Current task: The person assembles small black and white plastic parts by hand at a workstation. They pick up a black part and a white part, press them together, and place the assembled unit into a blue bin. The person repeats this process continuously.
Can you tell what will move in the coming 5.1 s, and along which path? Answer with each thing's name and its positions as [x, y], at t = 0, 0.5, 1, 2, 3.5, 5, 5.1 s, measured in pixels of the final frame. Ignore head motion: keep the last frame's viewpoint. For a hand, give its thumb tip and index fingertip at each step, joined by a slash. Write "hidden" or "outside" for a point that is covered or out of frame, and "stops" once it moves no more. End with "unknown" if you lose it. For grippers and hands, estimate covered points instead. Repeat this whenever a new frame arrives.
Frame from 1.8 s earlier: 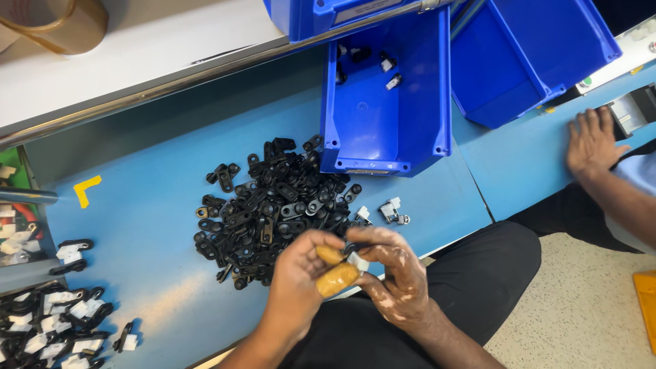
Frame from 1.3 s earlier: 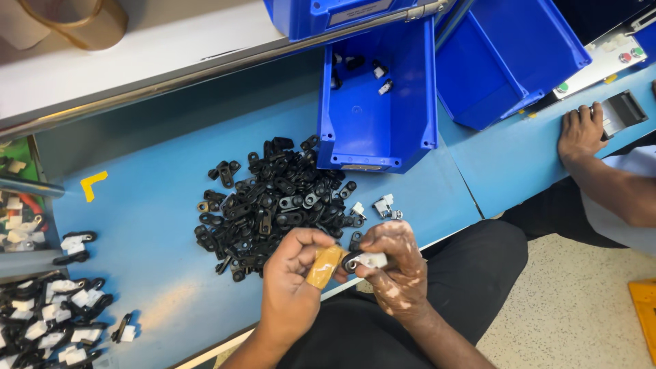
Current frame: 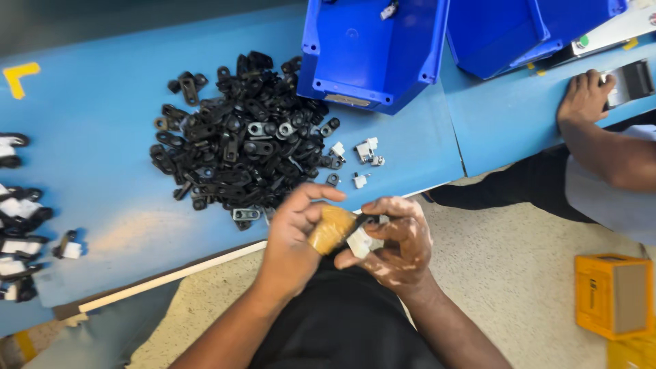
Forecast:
black and white plastic assembly: [361, 237] [373, 250] [352, 17] stops
black plastic part: hidden hidden hidden [328, 165] [358, 183] [374, 180] [374, 176]
white plastic part: hidden hidden hidden [352, 161] [386, 186] [382, 193] [383, 194]
left hand: [340, 222]/[339, 201] [358, 247]/[354, 203] [348, 128]/[346, 127] [331, 158]/[342, 160] [360, 194]/[347, 169] [359, 194]/[372, 162] [370, 193]/[372, 161]
right hand: [337, 260]/[369, 224] [361, 269]/[364, 229] [366, 161]/[367, 146] [371, 160]/[369, 147] [373, 205]/[382, 186] [380, 212]/[406, 179] [382, 218]/[407, 183]

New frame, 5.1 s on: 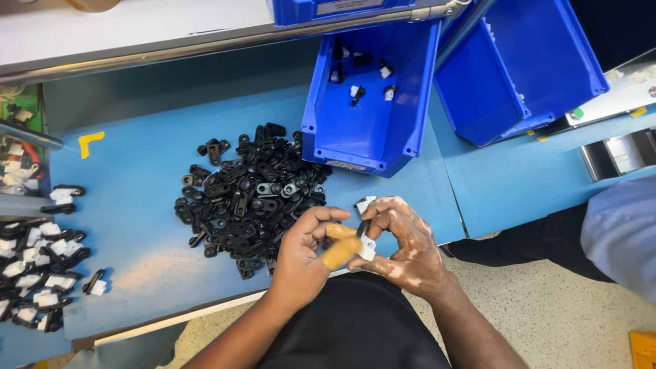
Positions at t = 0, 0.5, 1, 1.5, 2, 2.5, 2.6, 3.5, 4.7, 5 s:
black plastic part: [363, 230] [371, 224] [398, 129] [381, 122] stops
white plastic part: [367, 248] [370, 242] [384, 132] [376, 126] stops
black plastic part: hidden hidden hidden [350, 193] [328, 221] [310, 240] [309, 244] [298, 234] [323, 230] [373, 231]
white plastic part: hidden hidden hidden hidden [354, 222] [317, 236] [315, 240] [309, 226] [315, 249] [366, 250]
left hand: [343, 247]/[344, 219] [359, 236]/[355, 207] [335, 205]/[338, 191] [338, 208]/[345, 194] [319, 218]/[323, 209] [303, 231]/[315, 231] [304, 232]/[313, 231] [278, 242]/[274, 225] [305, 232]/[303, 210] [355, 236]/[353, 216]
right hand: [349, 270]/[372, 240] [350, 252]/[386, 216] [373, 205]/[398, 165] [361, 229]/[358, 222] [357, 230]/[356, 213] [326, 241]/[319, 235] [324, 242]/[315, 234] [298, 243]/[312, 215] [296, 264]/[320, 237] [352, 260]/[378, 238]

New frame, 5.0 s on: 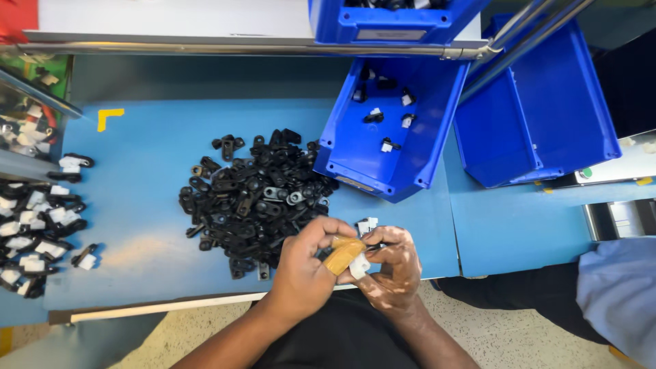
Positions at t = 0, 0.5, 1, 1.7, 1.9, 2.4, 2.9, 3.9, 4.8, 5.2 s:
black plastic part: [369, 248] [384, 160] [378, 112] stops
white plastic part: [359, 265] [400, 162] [385, 113] stops
black plastic part: hidden hidden [354, 236] [334, 239] [337, 250] [347, 244] [353, 245] [359, 239] [334, 239] [357, 253]
white plastic part: hidden hidden hidden [351, 239] [344, 247] [356, 245] [363, 250] [369, 247] [345, 265] [345, 275]
left hand: [350, 250]/[351, 229] [370, 252]/[364, 225] [363, 247]/[360, 235] [327, 236]/[337, 239] [330, 240]/[339, 239] [336, 258]/[343, 229] [344, 264]/[351, 237] [338, 252]/[333, 230] [335, 252]/[321, 223] [342, 250]/[336, 235]
right hand: [344, 273]/[373, 255] [392, 219]/[418, 181] [367, 237]/[365, 223] [355, 242]/[356, 232] [352, 246]/[348, 237] [354, 257]/[358, 232] [356, 265]/[368, 241] [356, 260]/[374, 239] [337, 271]/[348, 250] [335, 276]/[359, 262]

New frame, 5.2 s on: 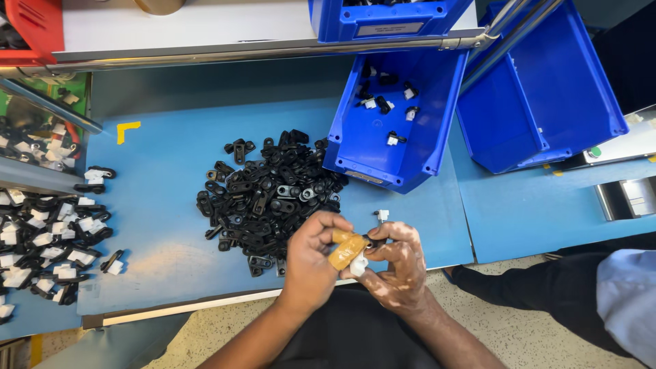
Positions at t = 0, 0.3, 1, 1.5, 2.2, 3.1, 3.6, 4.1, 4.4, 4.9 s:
black plastic part: [370, 244] [371, 245] [382, 206] [410, 84] stops
white plastic part: [359, 265] [360, 267] [387, 204] [418, 83] stops
black plastic part: hidden hidden hidden hidden [349, 223] [347, 240] [354, 246] [346, 229] [352, 227] [355, 234]
white plastic part: [383, 214] [383, 214] [383, 217] [383, 218] [366, 220] [358, 228] [358, 233] [356, 230] [355, 238] [371, 230]
left hand: [355, 242]/[348, 227] [352, 250]/[348, 234] [332, 230]/[340, 207] [346, 224]/[344, 219] [334, 234]/[348, 206] [335, 233]/[346, 227] [346, 244]/[348, 223] [339, 237]/[342, 212] [345, 237]/[339, 218] [341, 240]/[340, 224]
right hand: [349, 269]/[373, 253] [341, 279]/[372, 256] [376, 237]/[392, 200] [386, 223]/[391, 210] [360, 231]/[363, 213] [358, 237]/[363, 224] [362, 239]/[362, 220] [356, 245]/[361, 221] [349, 250]/[360, 230] [361, 242]/[381, 222]

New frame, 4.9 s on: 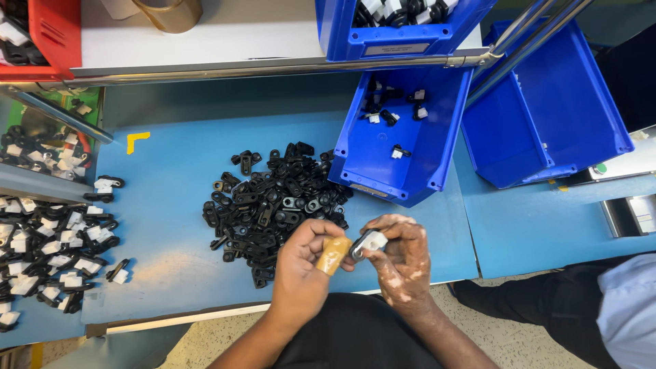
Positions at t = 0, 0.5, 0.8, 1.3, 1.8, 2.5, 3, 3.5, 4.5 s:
black plastic part: [360, 244] [363, 243] [361, 238] [363, 255] [344, 174] [356, 156] [363, 146] stops
white plastic part: [375, 241] [384, 256] [354, 260] [362, 272] [349, 163] [354, 152] [357, 146] stops
black plastic part: hidden hidden hidden hidden hidden hidden [339, 236] [350, 239] [380, 247]
left hand: [346, 250]/[345, 235] [355, 256]/[344, 238] [349, 245]/[341, 225] [345, 248]/[346, 230] [317, 226]/[321, 202] [338, 227]/[345, 214] [325, 234]/[336, 217] [347, 206]/[354, 202] [371, 255]/[374, 233]
right hand: [365, 253]/[386, 233] [359, 262]/[369, 253] [348, 272]/[357, 252] [353, 274]/[374, 259] [391, 201]/[413, 180] [384, 244]/[383, 229] [395, 258]/[390, 242] [380, 240]/[383, 231] [382, 248]/[385, 227]

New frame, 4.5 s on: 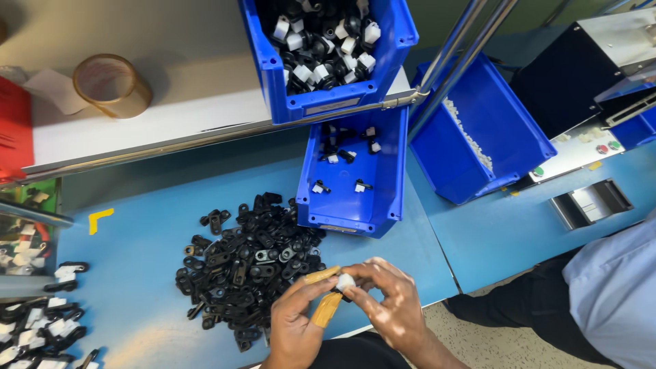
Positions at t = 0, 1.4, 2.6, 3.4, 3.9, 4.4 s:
black plastic part: [341, 291] [346, 293] [335, 272] [346, 292] [347, 303] [342, 302]
white plastic part: [345, 282] [355, 302] [340, 298] [345, 321] stops
left hand: [335, 300]/[334, 278] [341, 308]/[340, 282] [336, 286]/[324, 268] [345, 304]/[333, 285] [344, 297]/[329, 280] [331, 300]/[325, 278]
right hand: [344, 292]/[343, 270] [347, 316]/[357, 293] [330, 314]/[344, 286] [334, 329]/[353, 308] [330, 340]/[356, 304] [326, 341]/[340, 294]

